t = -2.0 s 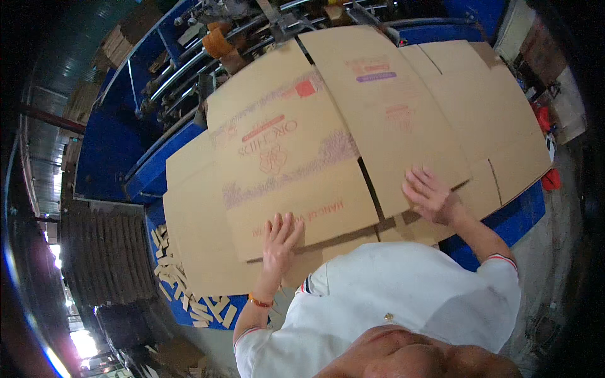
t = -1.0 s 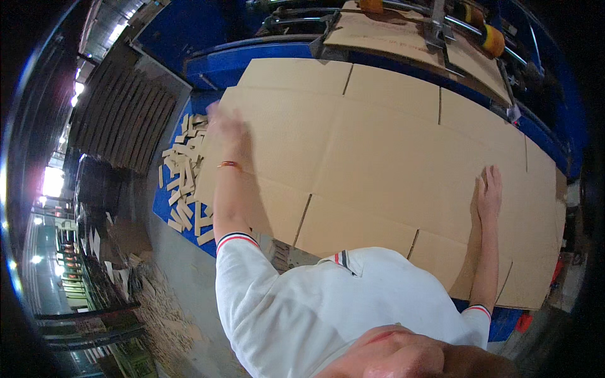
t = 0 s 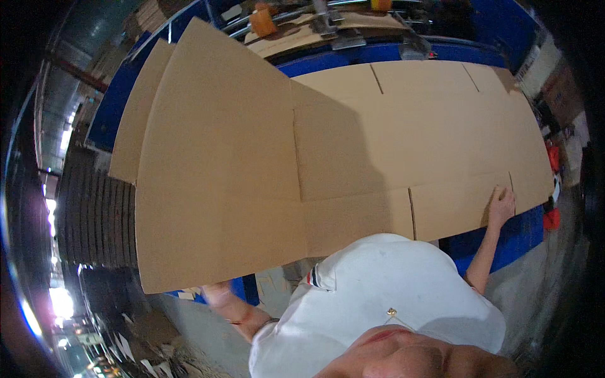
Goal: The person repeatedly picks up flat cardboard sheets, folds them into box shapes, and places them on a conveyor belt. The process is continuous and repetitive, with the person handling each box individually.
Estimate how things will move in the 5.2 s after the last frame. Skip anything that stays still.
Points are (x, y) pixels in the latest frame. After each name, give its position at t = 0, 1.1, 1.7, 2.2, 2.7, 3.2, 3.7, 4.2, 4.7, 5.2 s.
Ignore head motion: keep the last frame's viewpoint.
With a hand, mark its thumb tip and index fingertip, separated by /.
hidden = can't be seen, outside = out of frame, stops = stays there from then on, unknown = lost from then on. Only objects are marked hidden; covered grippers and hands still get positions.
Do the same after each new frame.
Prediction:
printed cardboard box sheet: (350, 151) (354, 134) (366, 119) (344, 68) (311, 32) (311, 32) (311, 32) hidden hidden hidden
printed cardboard box sheet: hidden (511, 134) (511, 134) (511, 134) (335, 155) (334, 165) (320, 157) (303, 168) (313, 192) (345, 187)
left hand: (198, 271)/(183, 242) (225, 206)/(220, 198) (306, 211)/(324, 191) (296, 128)/(300, 107) (218, 190)/(210, 198) (216, 175)/(206, 186) (211, 169)/(211, 185) (221, 179)/(206, 184) (241, 229)/(225, 250) (249, 259)/(243, 251)
right hand: (502, 194)/(512, 194) (484, 167)/(489, 159) (425, 200)/(419, 178) (408, 105)/(406, 84) (431, 134)/(432, 118) (432, 131)/(433, 119) (435, 131)/(435, 119) (437, 132)/(438, 120) (482, 169)/(489, 165) (508, 173)/(510, 173)

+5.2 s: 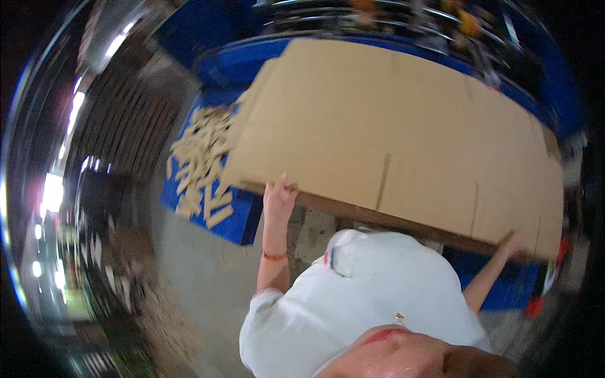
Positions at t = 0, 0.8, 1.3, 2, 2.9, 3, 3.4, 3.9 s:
printed cardboard box sheet: (402, 137) (451, 115) (452, 100) (446, 58) (440, 33) stops
printed cardboard box sheet: hidden (552, 201) (552, 201) (552, 201) (429, 136) (428, 137) (422, 131) (445, 112)
left hand: (276, 178)/(273, 169) (275, 122)/(272, 116) (358, 160)/(382, 149) (371, 87)/(381, 71) (240, 176)/(239, 170) (267, 174)/(263, 164) (244, 127)/(229, 117) (288, 122)/(286, 114)
right hand: (520, 224)/(521, 226) (515, 227)/(524, 226) (447, 195)/(455, 173) (457, 119)/(466, 102) (512, 232)/(521, 237) (515, 238)/(523, 244) (522, 282)/(523, 278) (510, 220)/(510, 218)

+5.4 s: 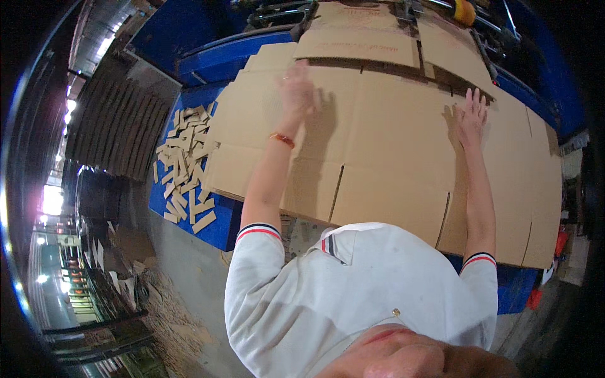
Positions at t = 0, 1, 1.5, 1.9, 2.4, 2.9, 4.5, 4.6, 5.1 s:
printed cardboard box sheet: (388, 151) (385, 140) (395, 133) (393, 131) (405, 112) (408, 86) (424, 11) stops
printed cardboard box sheet: hidden hidden (284, 197) (284, 197) (284, 197) (284, 197) (388, 144) (391, 142) (392, 129)
left hand: (303, 86)/(301, 71) (147, 138)/(168, 118) (213, 138)/(202, 128) (221, 134)/(217, 130) (318, 173)/(342, 160) (322, 124)/(346, 113) (177, 164)/(165, 149) (215, 172)/(192, 159) (214, 139)/(210, 136)
right hand: (460, 106)/(469, 92) (490, 187)/(505, 180) (516, 278)/(520, 272) (510, 261)/(518, 257) (448, 198)/(455, 180) (430, 159)/(434, 138) (500, 235)/(511, 235) (513, 259)/(517, 260) (529, 269)/(532, 263)

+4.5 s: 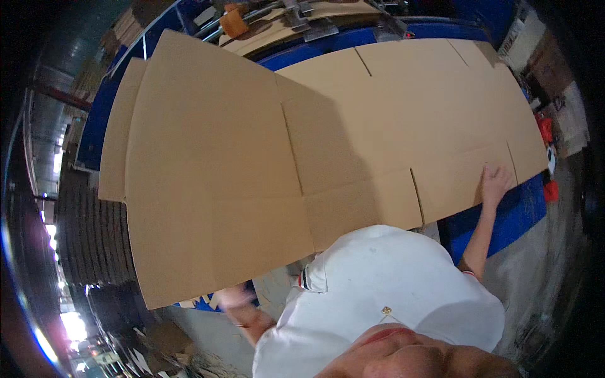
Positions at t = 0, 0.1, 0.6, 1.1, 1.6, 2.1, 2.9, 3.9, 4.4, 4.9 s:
printed cardboard box sheet: (340, 151) (343, 146) (335, 139) (334, 119) (328, 108) (305, 89) (284, 41) (284, 41) hidden hidden
printed cardboard box sheet: hidden hidden (344, 195) (344, 195) (344, 195) (344, 195) (301, 164) (317, 170) (320, 151) (326, 154)
left hand: (167, 252)/(150, 244) (202, 245)/(177, 242) (188, 218)/(183, 215) (289, 200)/(303, 180) (279, 180)/(294, 158) (280, 141)/(287, 124) (205, 180)/(196, 182) (249, 259)/(237, 223) (200, 225)/(193, 218) (193, 234)/(186, 229)
right hand: (489, 171)/(499, 165) (513, 183)/(517, 181) (531, 189)/(531, 181) (395, 183)/(399, 152) (371, 171)/(370, 147) (364, 123)/(363, 100) (374, 67)/(377, 46) (466, 141)/(475, 131) (517, 198)/(515, 192) (477, 206)/(483, 199)

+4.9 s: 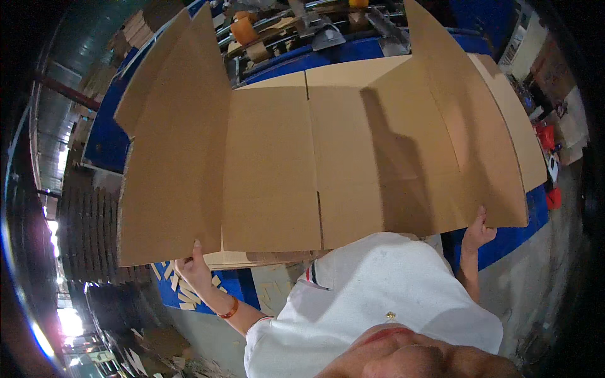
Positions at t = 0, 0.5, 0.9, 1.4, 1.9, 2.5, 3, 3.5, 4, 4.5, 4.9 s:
printed cardboard box sheet: (326, 161) (356, 137) (344, 126) (327, 79) (301, 42) (301, 42) (301, 42) (301, 42) hidden hidden hidden
printed cardboard box sheet: (520, 132) (520, 132) (520, 132) (520, 132) (311, 167) (347, 155) (352, 160) (358, 165) (349, 127) (335, 117) (313, 66)
left hand: (196, 241)/(189, 236) (272, 217)/(264, 193) (292, 207)/(308, 187) (282, 140)/(296, 121) (203, 202)/(187, 208) (177, 203)/(167, 213) (223, 264)/(199, 251) (190, 215)/(182, 212) (265, 203)/(258, 184) (295, 195)/(308, 173) (277, 133)/(280, 112)
right hand: (477, 209)/(483, 202) (476, 149)/(477, 140) (424, 176)/(407, 161) (398, 111)/(383, 96) (414, 145)/(408, 132) (412, 145)/(409, 132) (494, 183)/(507, 185) (519, 205)/(515, 196) (454, 149)/(455, 133) (386, 181)/(386, 159) (375, 102)/(377, 84)

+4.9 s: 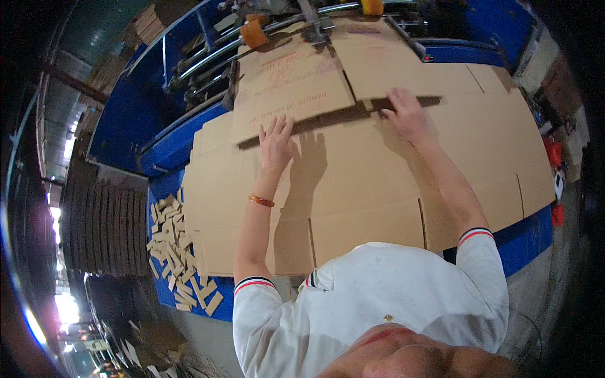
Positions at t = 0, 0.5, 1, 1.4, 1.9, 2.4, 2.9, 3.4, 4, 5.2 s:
printed cardboard box sheet: (326, 71) (312, 43) (312, 43) (312, 43) hidden hidden hidden hidden hidden hidden
printed cardboard box sheet: (354, 170) (340, 166) (354, 173) (349, 171) (355, 179) (354, 147) (344, 122) (320, 79) (310, 42) (310, 42)
printed cardboard box sheet: hidden hidden hidden hidden (260, 260) (260, 260) (260, 260) (260, 260) (345, 163) (349, 173)
left hand: (284, 139)/(288, 118) (202, 203)/(192, 211) (133, 222)/(141, 207) (221, 264)/(198, 247) (193, 221)/(188, 217) (303, 227)/(318, 209) (299, 199)/(318, 178) (289, 123)/(288, 107) (184, 204)/(175, 219) (190, 234)/(183, 228)
right hand: (389, 113)/(393, 95) (432, 159)/(431, 146) (461, 179)/(468, 167) (525, 215)/(522, 217) (522, 222)/(528, 213) (415, 217)/(420, 187) (391, 192)/(391, 167) (374, 107)/(377, 83) (390, 106)/(391, 93) (526, 225)/(525, 219)

